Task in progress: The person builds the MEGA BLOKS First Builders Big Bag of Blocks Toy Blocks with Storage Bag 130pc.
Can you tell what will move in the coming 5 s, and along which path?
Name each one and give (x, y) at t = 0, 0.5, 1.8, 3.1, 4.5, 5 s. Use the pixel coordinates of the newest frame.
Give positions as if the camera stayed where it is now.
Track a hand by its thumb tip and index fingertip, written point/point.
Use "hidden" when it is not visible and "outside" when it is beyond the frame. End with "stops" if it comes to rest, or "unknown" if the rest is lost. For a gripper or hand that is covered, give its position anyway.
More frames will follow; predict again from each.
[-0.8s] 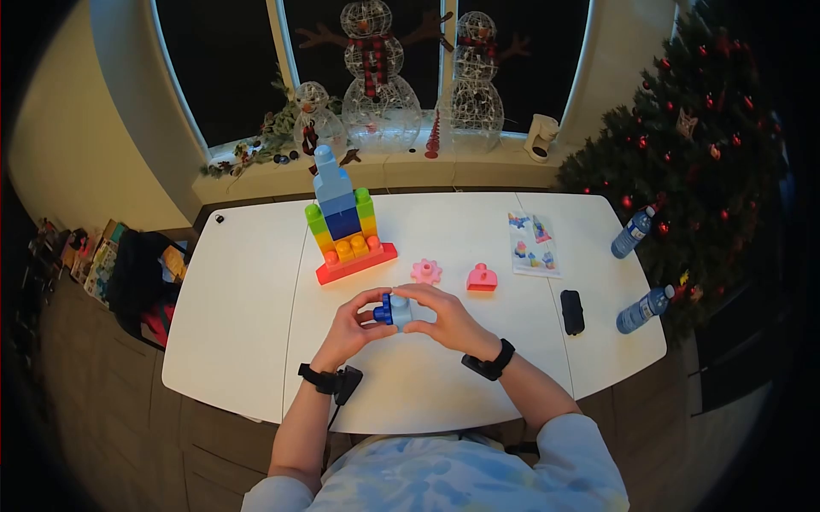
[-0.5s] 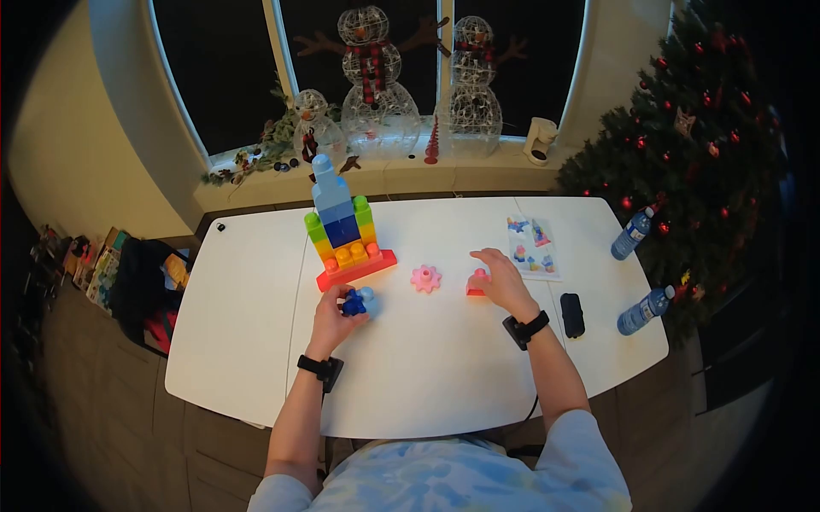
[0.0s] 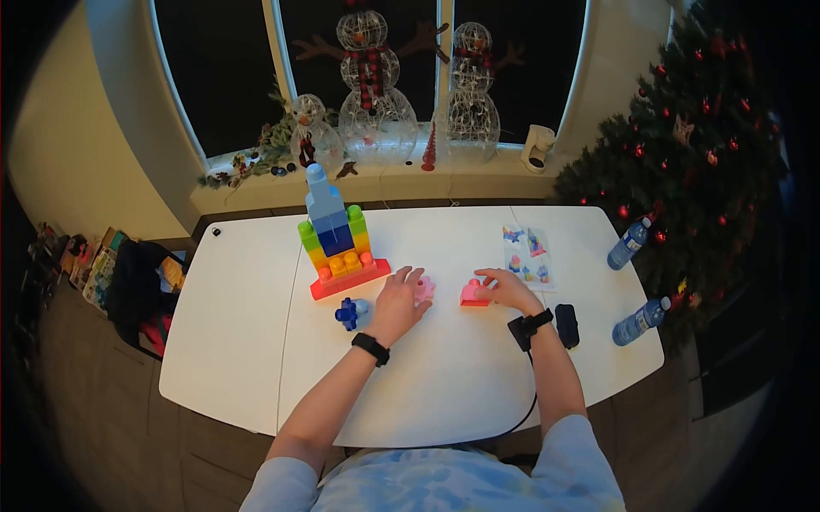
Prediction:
dark blue flower block: (346, 314) (346, 314) (346, 314) (343, 316) (331, 270) (333, 272)
light blue block: (363, 311) (363, 311) hidden (360, 314) (333, 257) (336, 259)
light pink flower block: (424, 288) (426, 290) (386, 306) (419, 330) stops
coral pink block: (474, 293) (461, 299) (411, 308) (427, 320) stops
left hand: (428, 303)/(421, 267) (431, 297)/(425, 275) (387, 323)/(382, 284) (341, 327)/(363, 295) (335, 281)/(325, 247) (339, 285)/(330, 249)
right hand: (476, 292)/(476, 268) (454, 305)/(460, 283) (405, 328)/(408, 271) (423, 335)/(414, 303) (429, 333)/(418, 305) (429, 333)/(417, 305)

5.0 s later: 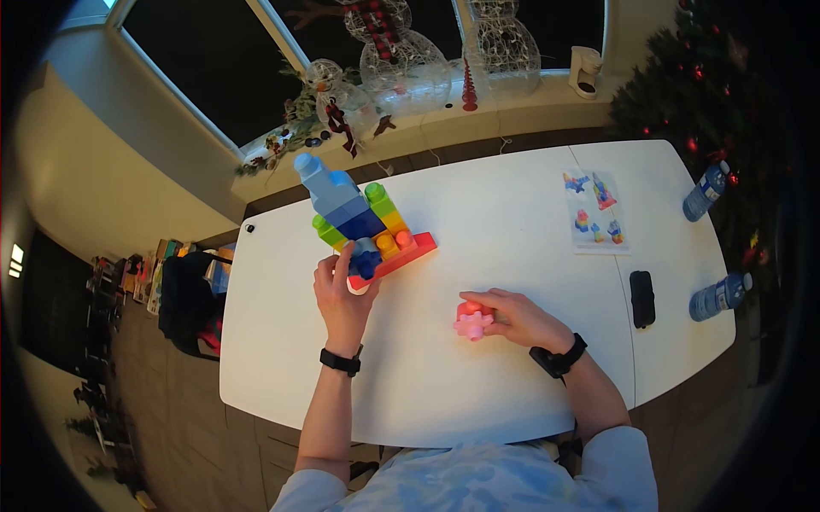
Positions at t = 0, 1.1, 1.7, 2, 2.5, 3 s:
light pink flower block: (473, 325) (400, 249) (394, 249) (393, 248) (396, 241) (396, 241)
coral pink block: (473, 310) (384, 238) (381, 238) (380, 238) (385, 230) (385, 230)
right hand: (481, 326)/(465, 294) (404, 240)/(382, 224) (384, 232)/(379, 227) (388, 233)/(379, 227) (474, 244)/(468, 214) (568, 270)/(579, 289)

